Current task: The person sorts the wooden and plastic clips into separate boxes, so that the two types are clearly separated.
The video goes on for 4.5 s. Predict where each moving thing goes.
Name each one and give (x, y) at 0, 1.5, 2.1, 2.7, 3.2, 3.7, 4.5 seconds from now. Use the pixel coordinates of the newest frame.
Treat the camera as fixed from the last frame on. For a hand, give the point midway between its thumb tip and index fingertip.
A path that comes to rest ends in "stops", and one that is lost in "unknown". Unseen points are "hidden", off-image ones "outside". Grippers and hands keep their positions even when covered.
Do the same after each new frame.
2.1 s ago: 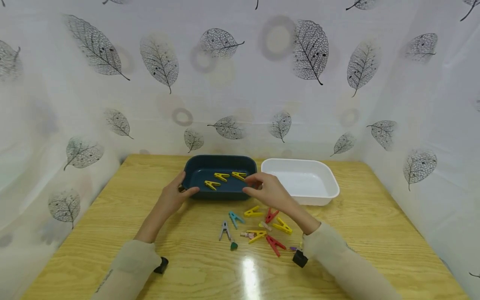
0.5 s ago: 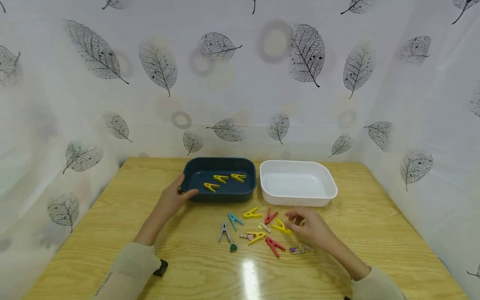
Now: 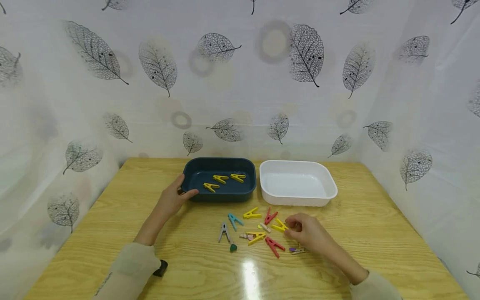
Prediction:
yellow plastic clothespin: (281, 227) (282, 227) (283, 225) (279, 214) (271, 204) (261, 188) (245, 174)
right hand: (285, 229) (284, 231) (284, 230) (281, 218) (273, 207) (263, 193) (246, 176)

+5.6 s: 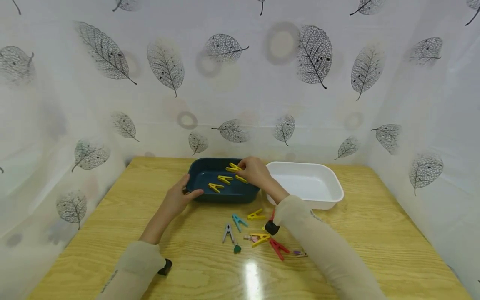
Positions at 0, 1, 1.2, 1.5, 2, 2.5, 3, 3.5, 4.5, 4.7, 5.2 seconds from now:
yellow plastic clothespin: (235, 168) (236, 182) stops
right hand: (236, 171) (241, 173) (245, 175) (251, 182) (266, 198) (278, 214) (284, 223) (284, 237) (277, 252) stops

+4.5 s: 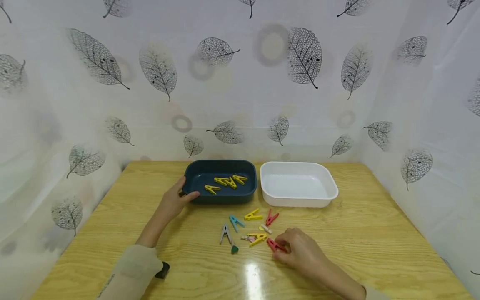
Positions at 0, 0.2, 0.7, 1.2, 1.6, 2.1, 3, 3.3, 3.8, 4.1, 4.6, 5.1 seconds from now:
red plastic clothespin: (275, 246) (274, 246) (275, 246) (277, 244) (277, 236) (274, 216) (261, 189) (255, 184) (248, 179) (242, 177) (233, 176) (228, 175)
right hand: (273, 251) (272, 252) (274, 252) (277, 247) (276, 239) (272, 220) (259, 195) (254, 191) (246, 184) (240, 182) (231, 180) (226, 178)

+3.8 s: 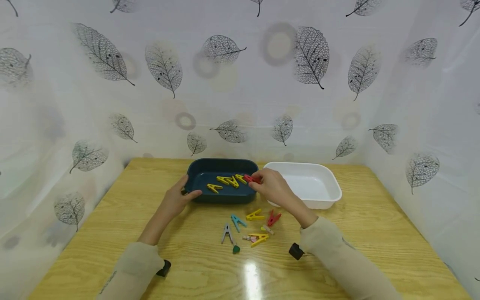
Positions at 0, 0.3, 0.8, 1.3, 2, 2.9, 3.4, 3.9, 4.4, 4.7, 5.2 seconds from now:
red plastic clothespin: (252, 179) (246, 177) (236, 175) (231, 175) (231, 189) stops
right hand: (249, 184) (243, 181) (234, 179) (230, 178) (230, 177) (249, 189) (263, 197) (272, 208) (276, 216) stops

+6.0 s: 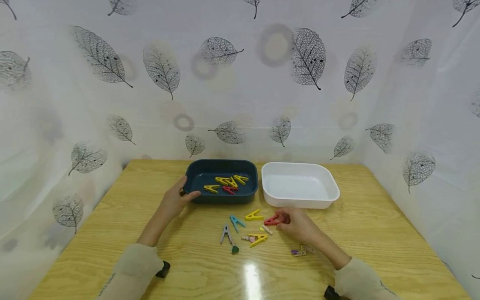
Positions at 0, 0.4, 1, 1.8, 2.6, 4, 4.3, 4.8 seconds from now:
red plastic clothespin: (273, 220) (273, 221) (275, 217) (266, 193) (251, 177) (209, 162) (208, 179) (208, 179)
right hand: (276, 222) (277, 223) (278, 221) (269, 197) (251, 182) (207, 166) (204, 165) (208, 166)

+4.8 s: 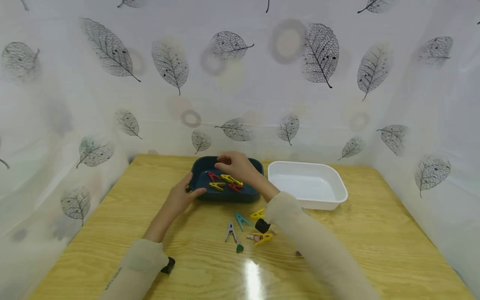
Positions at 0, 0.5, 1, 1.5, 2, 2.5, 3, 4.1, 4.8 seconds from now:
right hand: (215, 164) (233, 174) (251, 188) (265, 206) (270, 221) (268, 234) (268, 239) (268, 245) (275, 237)

